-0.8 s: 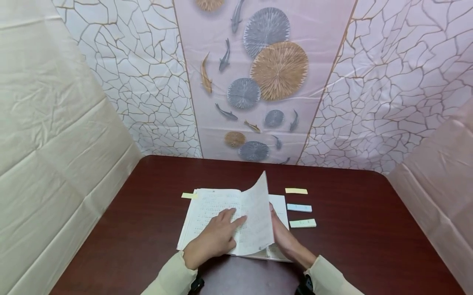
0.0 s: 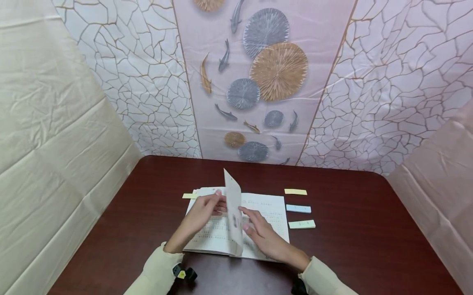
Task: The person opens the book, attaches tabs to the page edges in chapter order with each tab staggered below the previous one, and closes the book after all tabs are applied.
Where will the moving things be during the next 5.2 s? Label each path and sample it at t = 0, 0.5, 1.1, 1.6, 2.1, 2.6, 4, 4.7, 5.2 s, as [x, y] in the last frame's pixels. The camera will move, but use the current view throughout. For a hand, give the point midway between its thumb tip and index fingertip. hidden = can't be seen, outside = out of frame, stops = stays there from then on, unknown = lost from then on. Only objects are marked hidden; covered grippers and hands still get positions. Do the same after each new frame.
blue sticky tab pad: [299, 209] [299, 209] [299, 209] [299, 209] [299, 209] [299, 209] [294, 205] [263, 225] [261, 228]
left hand: [230, 196] [214, 199] [201, 210] [208, 203] [233, 226] [232, 227] [233, 227] [234, 227] [243, 227]
right hand: [246, 214] [241, 226] [238, 229] [237, 230] [239, 231] [257, 216] [299, 207] [267, 223] [264, 227]

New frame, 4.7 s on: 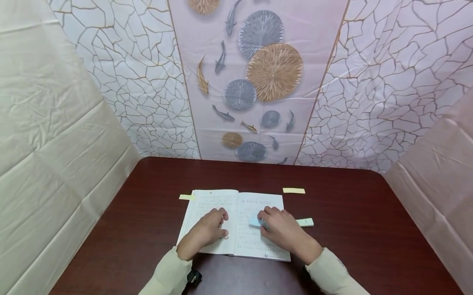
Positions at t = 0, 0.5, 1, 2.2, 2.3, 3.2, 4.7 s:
single blue sticky tab: hidden hidden hidden hidden hidden [269, 224] [288, 214]
left hand: [232, 226] [242, 226] [248, 230] [248, 229] [249, 227] [253, 226] [253, 226]
right hand: [265, 222] [262, 226] [263, 226] [258, 224] [259, 224] [274, 218] [288, 215]

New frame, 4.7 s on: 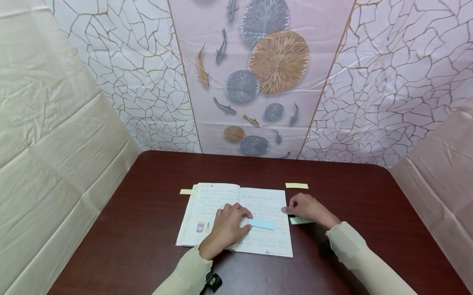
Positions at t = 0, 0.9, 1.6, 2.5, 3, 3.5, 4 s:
blue sticky tab pad: [261, 224] [260, 224] [259, 224] [260, 225] [282, 207] [302, 200] [303, 201]
left hand: [256, 222] [255, 222] [255, 224] [242, 223] stops
right hand: [291, 211] [289, 206] [264, 225] [265, 226] [286, 207] [305, 200] [305, 196]

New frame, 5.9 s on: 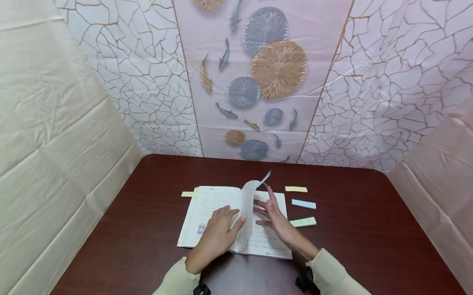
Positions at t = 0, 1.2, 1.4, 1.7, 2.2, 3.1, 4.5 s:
single blue sticky tab: [265, 178] [186, 196] [185, 203] stops
left hand: [248, 215] [200, 217] [196, 222] [200, 217] [236, 220] [238, 221] [244, 224]
right hand: [272, 190] [239, 222] [237, 225] [238, 225] [237, 226] [276, 206] [280, 194]

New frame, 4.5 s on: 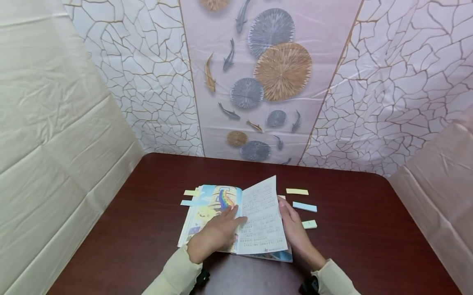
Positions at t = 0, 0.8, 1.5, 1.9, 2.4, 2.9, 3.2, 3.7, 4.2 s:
left hand: [245, 225] [246, 211] [214, 205] [205, 209] [211, 202] [236, 214] [243, 221] stops
right hand: [281, 196] [254, 211] [241, 221] [241, 227] [241, 226] [241, 227] [242, 227] [252, 221] [280, 207]

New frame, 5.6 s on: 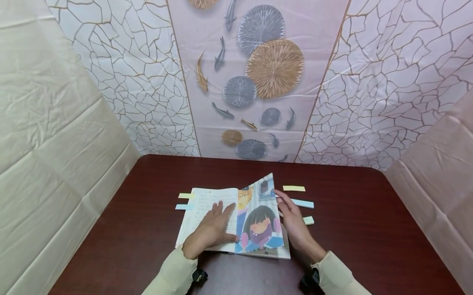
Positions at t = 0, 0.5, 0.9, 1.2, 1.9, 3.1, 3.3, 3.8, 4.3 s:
left hand: [241, 221] [239, 220] [218, 192] [211, 199] [200, 208] [234, 221] [234, 222] unknown
right hand: [279, 193] [249, 211] [239, 221] [235, 223] [234, 226] unknown

